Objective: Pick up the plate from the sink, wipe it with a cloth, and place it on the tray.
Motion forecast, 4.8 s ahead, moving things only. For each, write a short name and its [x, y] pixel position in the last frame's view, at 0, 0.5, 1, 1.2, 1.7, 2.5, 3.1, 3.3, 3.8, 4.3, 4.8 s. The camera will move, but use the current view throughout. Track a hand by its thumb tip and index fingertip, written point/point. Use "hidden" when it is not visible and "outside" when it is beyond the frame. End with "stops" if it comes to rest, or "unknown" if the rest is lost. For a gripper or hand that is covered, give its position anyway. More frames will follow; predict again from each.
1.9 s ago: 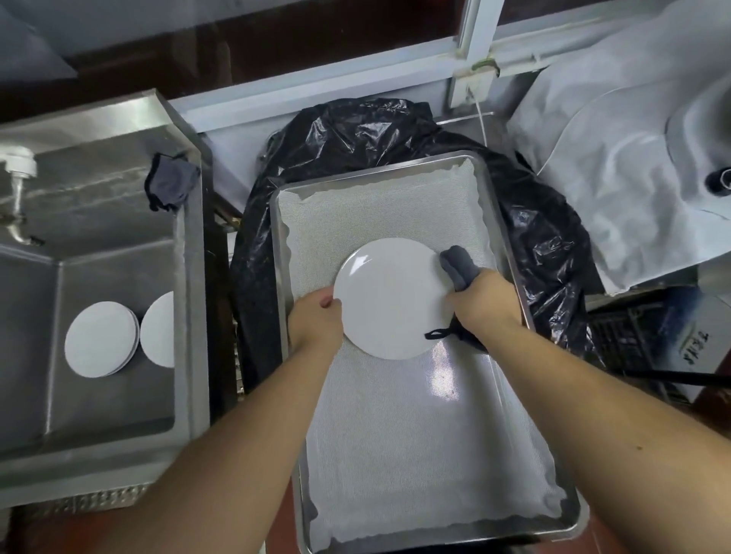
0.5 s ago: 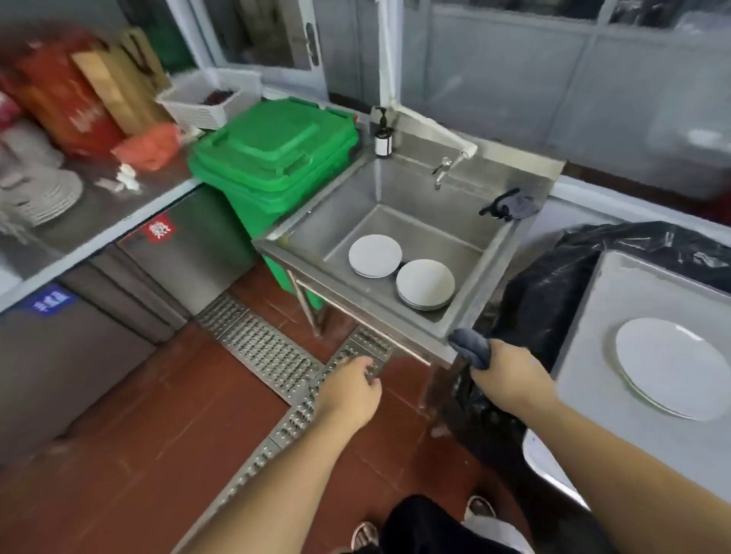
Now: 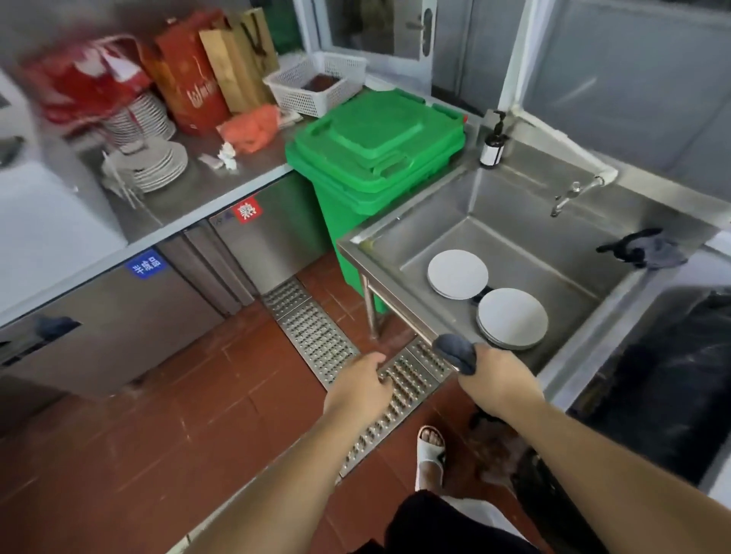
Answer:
dark grey cloth: [457, 354] [461, 281] [491, 260] [494, 263] [491, 283] [485, 300] [489, 294] [486, 289] [501, 241] [529, 165] [547, 137]
round white plate: [457, 273] [457, 273] [457, 273] [457, 273] [457, 273] [458, 275] [454, 260] [452, 254] [457, 230] [517, 179] [541, 180]
left hand: [389, 373]/[384, 351] [404, 281]/[406, 271] [429, 247]/[432, 241] [428, 243]/[432, 240] [428, 259]/[427, 260] [429, 278]/[428, 278] [429, 264]/[430, 260] [434, 255]/[434, 253] [437, 230]/[445, 227] [487, 187]/[509, 162] [505, 178]/[531, 154]
right hand: [465, 369]/[472, 364] [465, 284]/[468, 285] [494, 267]/[495, 264] [491, 265]/[494, 267] [489, 283]/[493, 287] [484, 298]/[487, 301] [489, 292]/[493, 294] [488, 284]/[494, 288] [514, 236]/[511, 240] [510, 176]/[518, 151] [533, 136]/[545, 114]

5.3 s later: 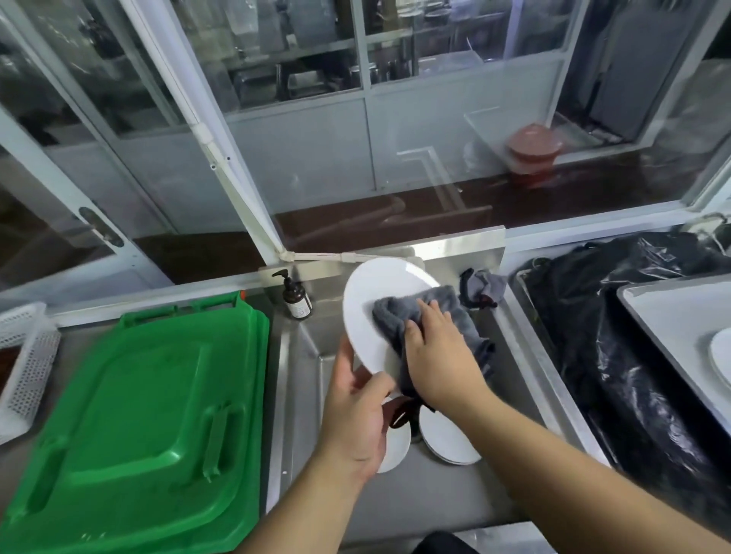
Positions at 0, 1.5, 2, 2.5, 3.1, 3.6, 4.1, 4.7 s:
dark grey cloth: [425, 329] [451, 315] [434, 357] [443, 330] [452, 349] [445, 333] [449, 344] [440, 354]
round white plate: [402, 327] [401, 345] [385, 336] [392, 352] [398, 353] [391, 332] [393, 343] [393, 330]
left hand: [400, 381]/[382, 322] [350, 333]/[363, 339] [346, 340]/[361, 344] [336, 322]/[347, 326] [351, 346]/[360, 340] [344, 326]/[359, 319] [339, 327]/[353, 325] [365, 342]/[383, 341]
right hand: [410, 319]/[417, 297] [427, 294]/[432, 296] [426, 329]/[426, 334] [427, 307]/[428, 314] [439, 322]/[440, 328] [440, 307]/[437, 317] [439, 318]/[437, 324] [435, 324]/[436, 335]

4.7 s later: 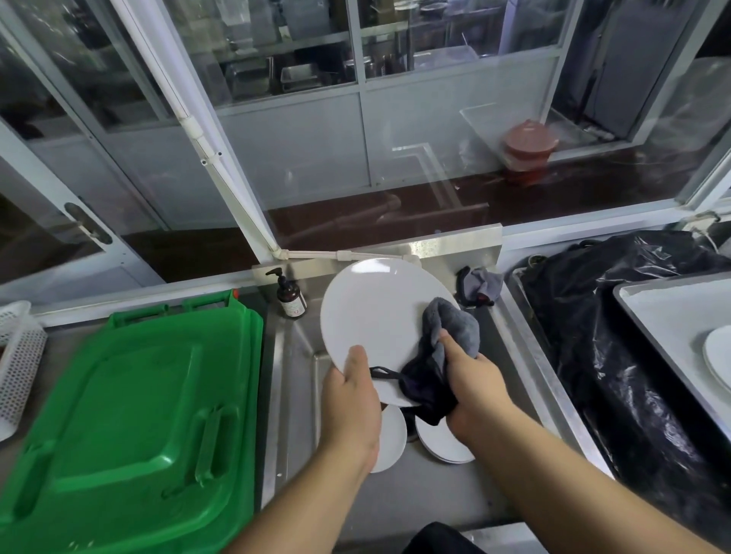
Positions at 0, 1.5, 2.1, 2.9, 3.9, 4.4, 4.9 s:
dark grey cloth: [439, 356] [426, 315] [448, 345] [462, 354] [483, 348] [444, 353] [481, 338]
round white plate: [391, 331] [411, 338] [398, 346] [381, 349] [405, 358] [384, 323] [401, 339]
left hand: [363, 345]/[381, 344] [417, 387]/[403, 319] [399, 398]/[406, 335] [326, 344]/[338, 334] [365, 346]/[371, 338] [347, 324]/[355, 316] [343, 333]/[352, 317]
right hand: [434, 326]/[435, 337] [426, 288]/[412, 297] [434, 325]/[430, 332] [452, 335]/[434, 342] [463, 324]/[443, 333] [433, 320]/[418, 324] [460, 313]/[442, 319]

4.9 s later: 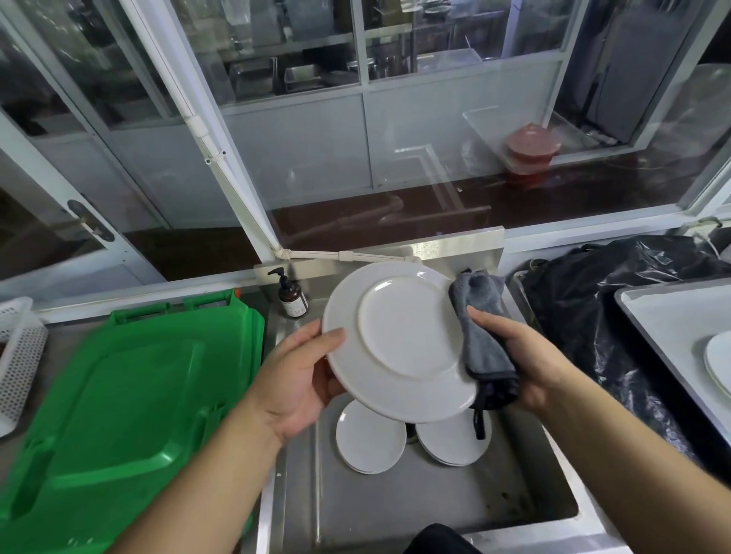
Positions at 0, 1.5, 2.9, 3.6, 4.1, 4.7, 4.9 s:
dark grey cloth: [484, 340] [469, 354] [477, 358] [466, 353] [424, 320] [398, 357] [396, 337]
round white plate: [404, 340] [405, 327] [416, 332] [406, 334] [426, 352] [413, 347] [426, 373]
left hand: [347, 333]/[356, 318] [387, 360]/[383, 342] [395, 362]/[397, 336] [390, 356]/[397, 331] [415, 377]/[421, 349] [399, 381]/[412, 352] [412, 403]/[428, 379]
right hand: [463, 314]/[445, 321] [462, 322]/[437, 330] [472, 320]/[454, 339] [466, 332]/[464, 325] [425, 312]/[409, 266] [398, 372]/[380, 314] [402, 350]/[379, 303]

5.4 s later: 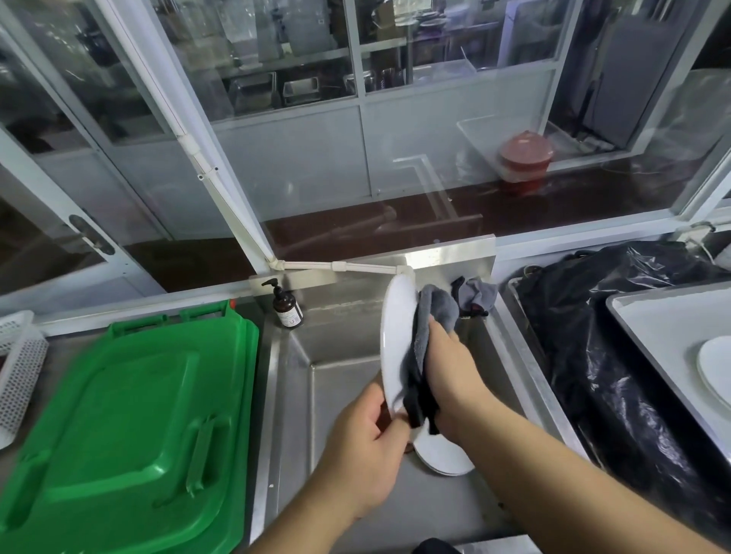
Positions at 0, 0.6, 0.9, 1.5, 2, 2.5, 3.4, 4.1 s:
dark grey cloth: [426, 348] [466, 381] [488, 389] [521, 430] outside outside hidden hidden
round white plate: [399, 345] [420, 347] [426, 360] [432, 392] [526, 498] outside hidden outside
left hand: [408, 411]/[417, 389] [407, 410]/[447, 351] [414, 422]/[425, 357] [368, 388]/[384, 383] [452, 452]/[477, 447] outside outside outside
right hand: [422, 315]/[416, 324] [450, 333]/[450, 339] [468, 364]/[473, 362] [487, 406]/[497, 421] outside outside unknown

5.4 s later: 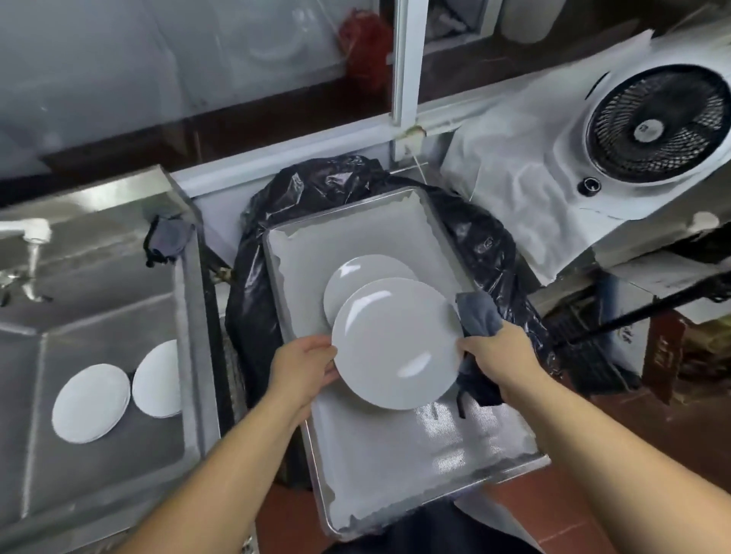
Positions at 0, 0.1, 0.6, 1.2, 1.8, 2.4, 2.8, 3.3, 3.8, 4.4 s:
dark grey cloth: [479, 340] [465, 322] [434, 290] [429, 289] [450, 297] [423, 344] [394, 399] outside outside outside
round white plate: [397, 343] [389, 328] [375, 298] [374, 298] [375, 300] [376, 305] [376, 305] [376, 305] hidden hidden
left hand: [336, 355]/[340, 343] [329, 344]/[334, 330] [319, 314]/[328, 307] [327, 310]/[332, 303] [324, 311]/[329, 309] [344, 385]/[345, 367] [318, 460]/[315, 437] outside outside outside
right hand: [465, 351]/[473, 348] [455, 334]/[463, 328] [430, 298]/[433, 295] [431, 294]/[435, 292] [450, 303]/[455, 304] [438, 359]/[434, 360] [430, 405]/[418, 405] outside outside outside

